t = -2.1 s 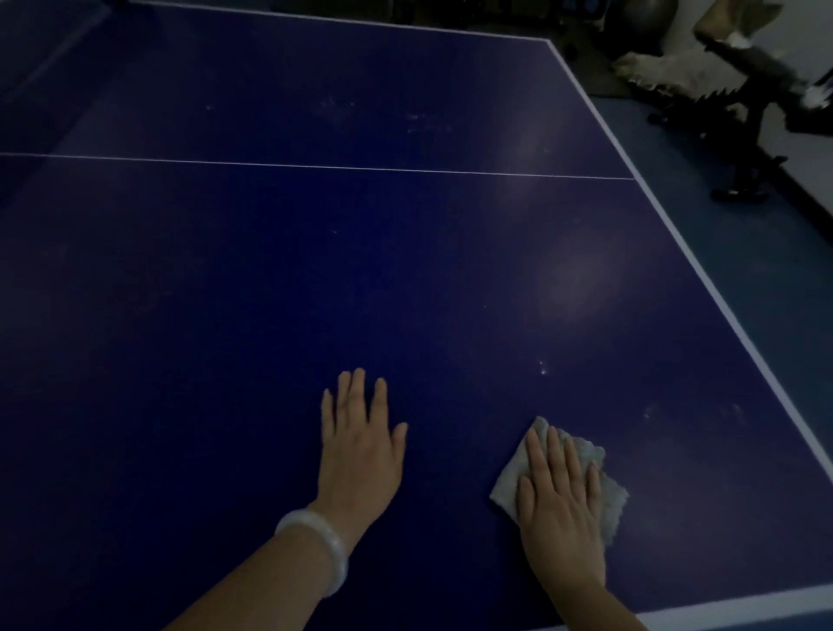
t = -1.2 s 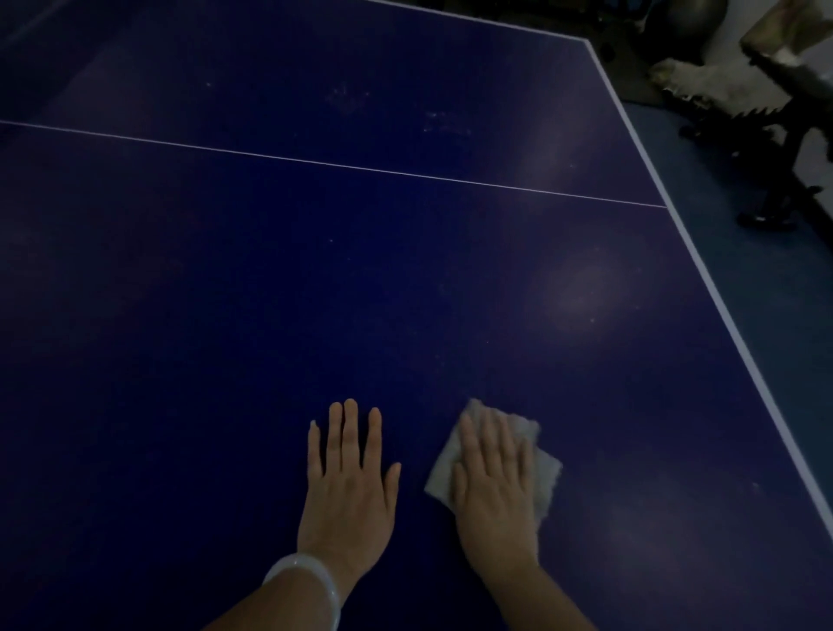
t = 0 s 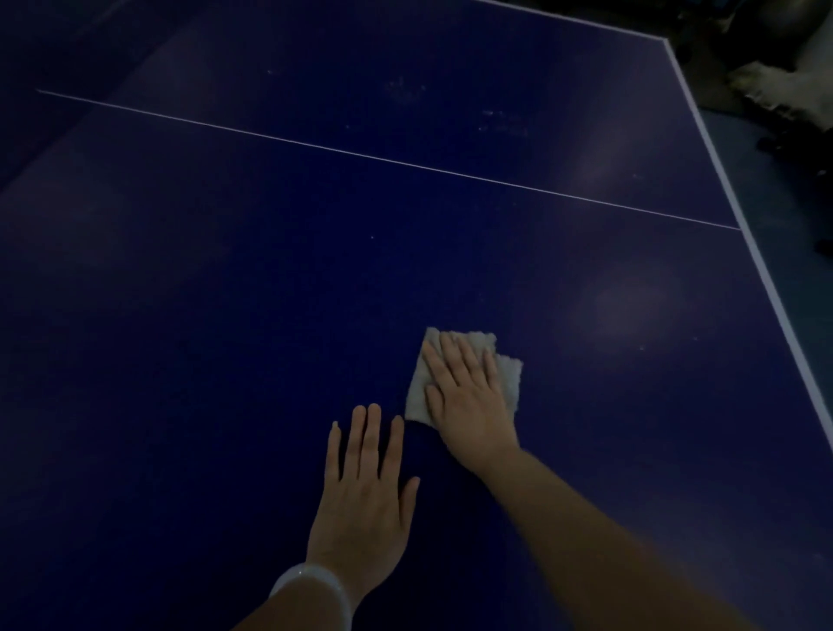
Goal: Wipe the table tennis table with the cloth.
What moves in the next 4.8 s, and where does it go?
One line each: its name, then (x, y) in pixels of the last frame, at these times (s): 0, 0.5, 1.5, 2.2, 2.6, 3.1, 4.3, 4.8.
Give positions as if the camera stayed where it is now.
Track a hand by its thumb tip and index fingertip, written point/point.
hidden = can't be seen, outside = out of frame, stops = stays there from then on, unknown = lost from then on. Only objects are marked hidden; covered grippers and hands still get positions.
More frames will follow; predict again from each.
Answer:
gray cleaning cloth: (463, 380) (539, 457) (647, 608) outside outside outside (829, 609) outside
left hand: (410, 480)/(388, 425) (411, 482)/(387, 429) (499, 494)/(489, 444) (583, 513)/(539, 458) (587, 516)/(540, 459) (598, 520)/(541, 458) (587, 510)/(540, 454) (587, 512)/(540, 456)
right hand: (437, 382)/(437, 340) (516, 452)/(536, 407) (618, 586)/(643, 534) outside/(707, 602) outside outside/(765, 572) (792, 589)/(802, 539) outside/(750, 616)

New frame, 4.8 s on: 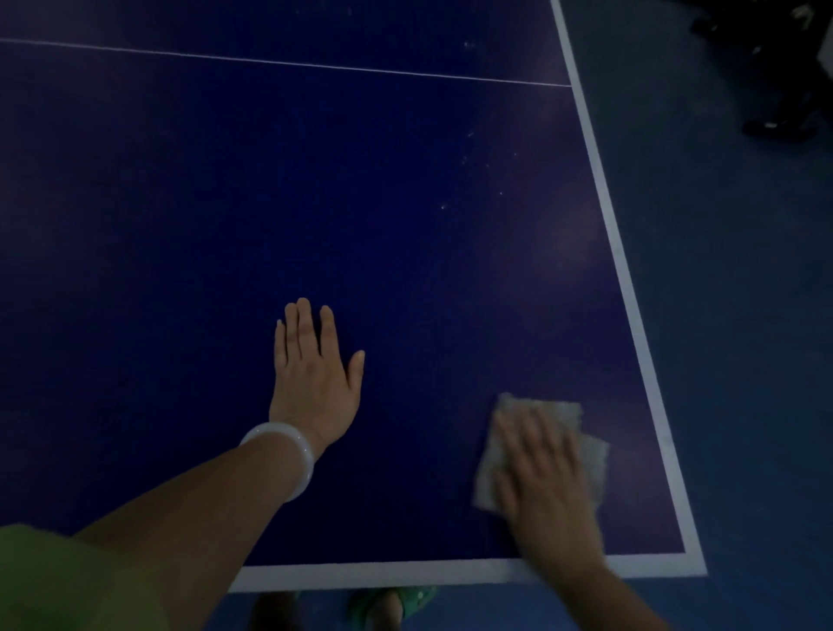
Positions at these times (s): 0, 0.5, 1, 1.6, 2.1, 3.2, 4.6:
gray cleaning cloth: (540, 458) (499, 419) (585, 344) (573, 335) (573, 211) (552, 124) (540, 164)
left hand: (357, 349)/(319, 310) (358, 350)/(319, 313) (356, 352)/(318, 322) (396, 249)/(348, 223) (394, 248)/(347, 231) (397, 248)/(351, 231) (395, 243)/(350, 223)
right hand: (503, 471)/(507, 416) (461, 432)/(460, 379) (555, 330)/(581, 296) (538, 332)/(555, 295) (545, 207)/(555, 176) (526, 109)/(546, 87) (509, 152)/(530, 126)

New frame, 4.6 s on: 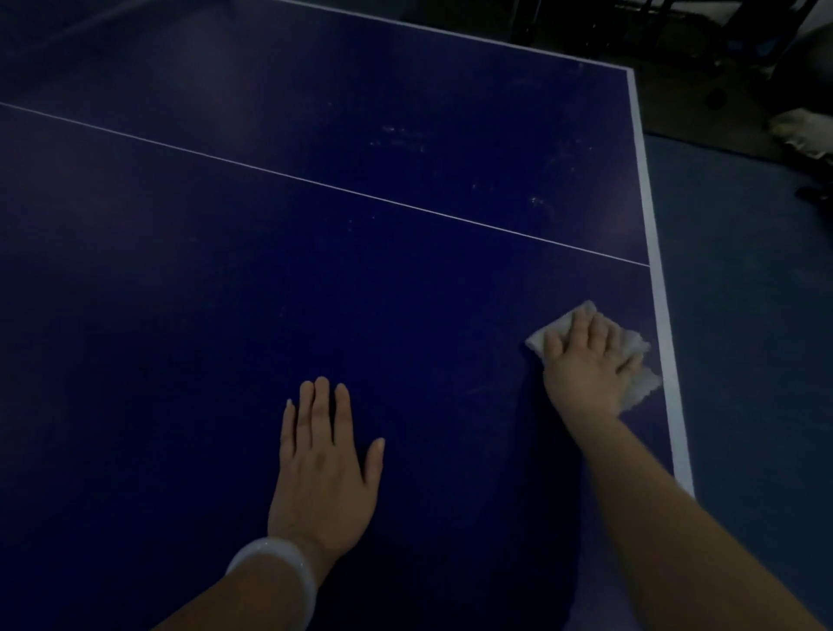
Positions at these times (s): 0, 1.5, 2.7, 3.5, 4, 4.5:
gray cleaning cloth: (595, 358) (606, 503) (425, 591) (249, 499) (237, 536) outside
left hand: (377, 437)/(337, 387) (379, 439)/(336, 388) (71, 546)/(71, 476) (62, 549)/(73, 475) stops
right hand: (557, 335)/(589, 309) (561, 514)/(562, 454) (376, 565)/(430, 503) (191, 519)/(214, 451) (190, 535)/(231, 467) outside/(219, 581)

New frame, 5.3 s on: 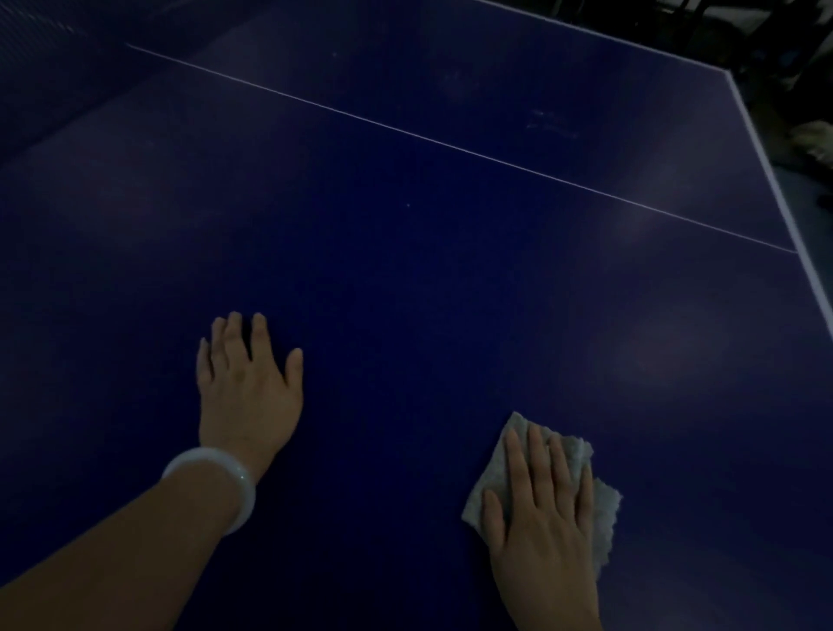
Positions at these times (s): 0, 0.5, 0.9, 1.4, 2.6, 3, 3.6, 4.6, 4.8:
gray cleaning cloth: (544, 498) (576, 348) (586, 312) (549, 281) (467, 172) (424, 185) (382, 220) (445, 294) (397, 268)
left hand: (292, 352)/(250, 319) (292, 350)/(254, 318) (293, 351)/(256, 319) (291, 348)/(253, 315) (335, 280)/(304, 254) (336, 275)/(305, 244) (335, 273)/(304, 260) (167, 298)/(173, 270) (169, 300)/(172, 269)
right hand: (494, 482)/(516, 437) (544, 322)/(575, 299) (554, 290)/(583, 269) (517, 261)/(545, 242) (439, 157)/(470, 148) (396, 186)/(402, 157) (349, 219)/(363, 190) (413, 273)/(450, 254) (371, 244)/(409, 227)

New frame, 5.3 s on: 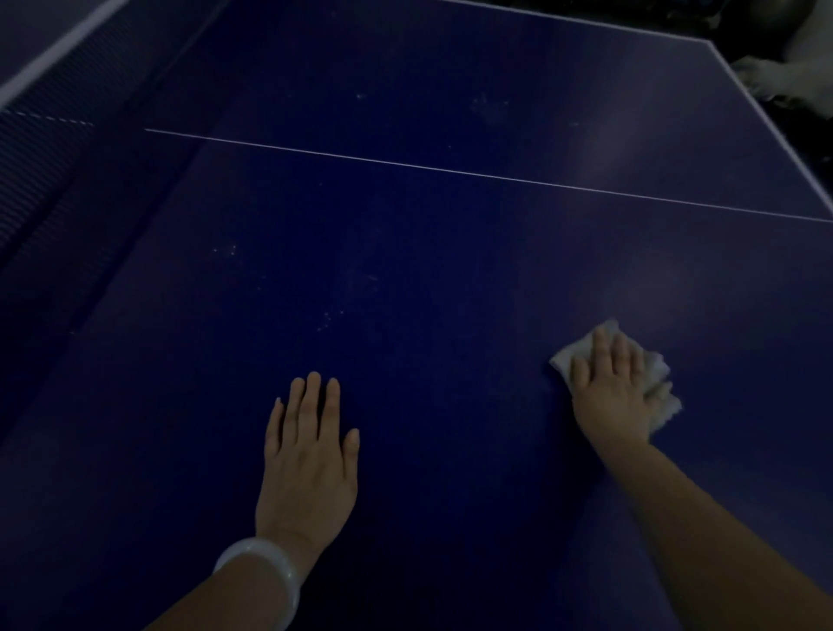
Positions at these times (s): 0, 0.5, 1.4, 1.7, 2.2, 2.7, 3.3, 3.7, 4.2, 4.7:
gray cleaning cloth: (617, 377) (622, 418) (463, 459) (504, 515) (420, 467) (451, 392) (455, 359) (435, 349) (468, 261) (350, 180)
left hand: (348, 430)/(326, 387) (351, 431)/(326, 388) (348, 429)/(325, 387) (346, 430)/(325, 385) (221, 429)/(201, 394) (186, 429)/(144, 400) (183, 431)/(146, 408) (183, 392)/(158, 378) (208, 341)/(151, 330) (199, 334)/(145, 322)
right hand: (590, 358)/(610, 329) (591, 408)/(604, 370) (432, 468)/(440, 413) (470, 512)/(487, 460) (383, 482)/(400, 426) (426, 394)/(438, 352) (425, 349)/(447, 311) (404, 348)/(425, 306) (439, 249)/(461, 227) (325, 161)/(353, 149)

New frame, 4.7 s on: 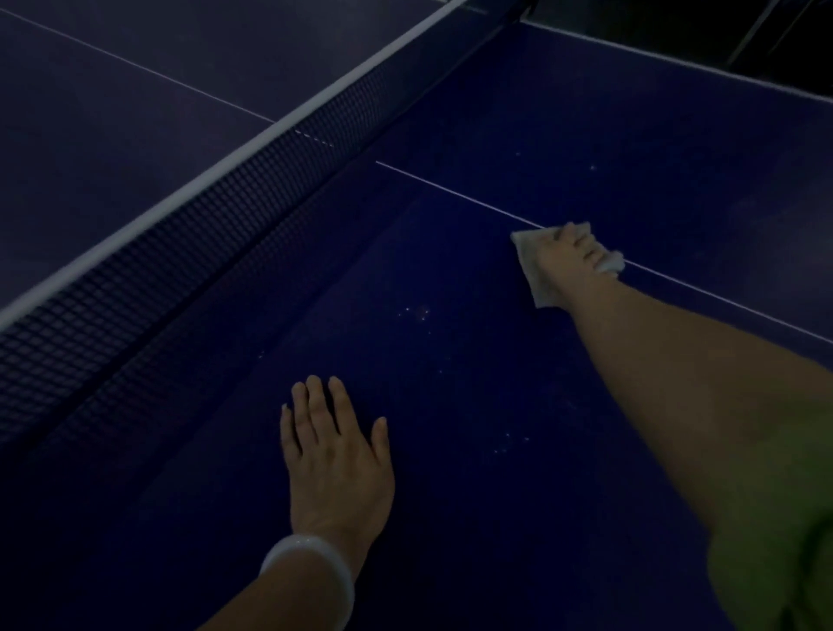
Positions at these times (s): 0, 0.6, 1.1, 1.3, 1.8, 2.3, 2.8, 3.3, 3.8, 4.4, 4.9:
gray cleaning cloth: (564, 264) (586, 308) (490, 315) (397, 306) (595, 477) (629, 482) (480, 495) (400, 469) (464, 324) (395, 214) (260, 329)
left hand: (377, 420)/(327, 376) (380, 418)/(329, 377) (375, 417)/(326, 379) (372, 417)/(322, 377) (373, 421)/(328, 387) (374, 425)/(327, 385) (340, 428)/(325, 379) (198, 406)/(158, 368) (190, 403)/(151, 364) (208, 408)/(169, 379) (190, 405)/(148, 366)
right hand: (547, 239)/(579, 230) (556, 306)/(567, 271) (461, 298)/(496, 269) (359, 306)/(383, 269) (554, 435)/(614, 425) (580, 467)/(621, 425) (445, 474)/(491, 432) (359, 454)/(408, 410) (429, 310)/(469, 278) (368, 194)/(395, 177) (218, 345)/(238, 304)

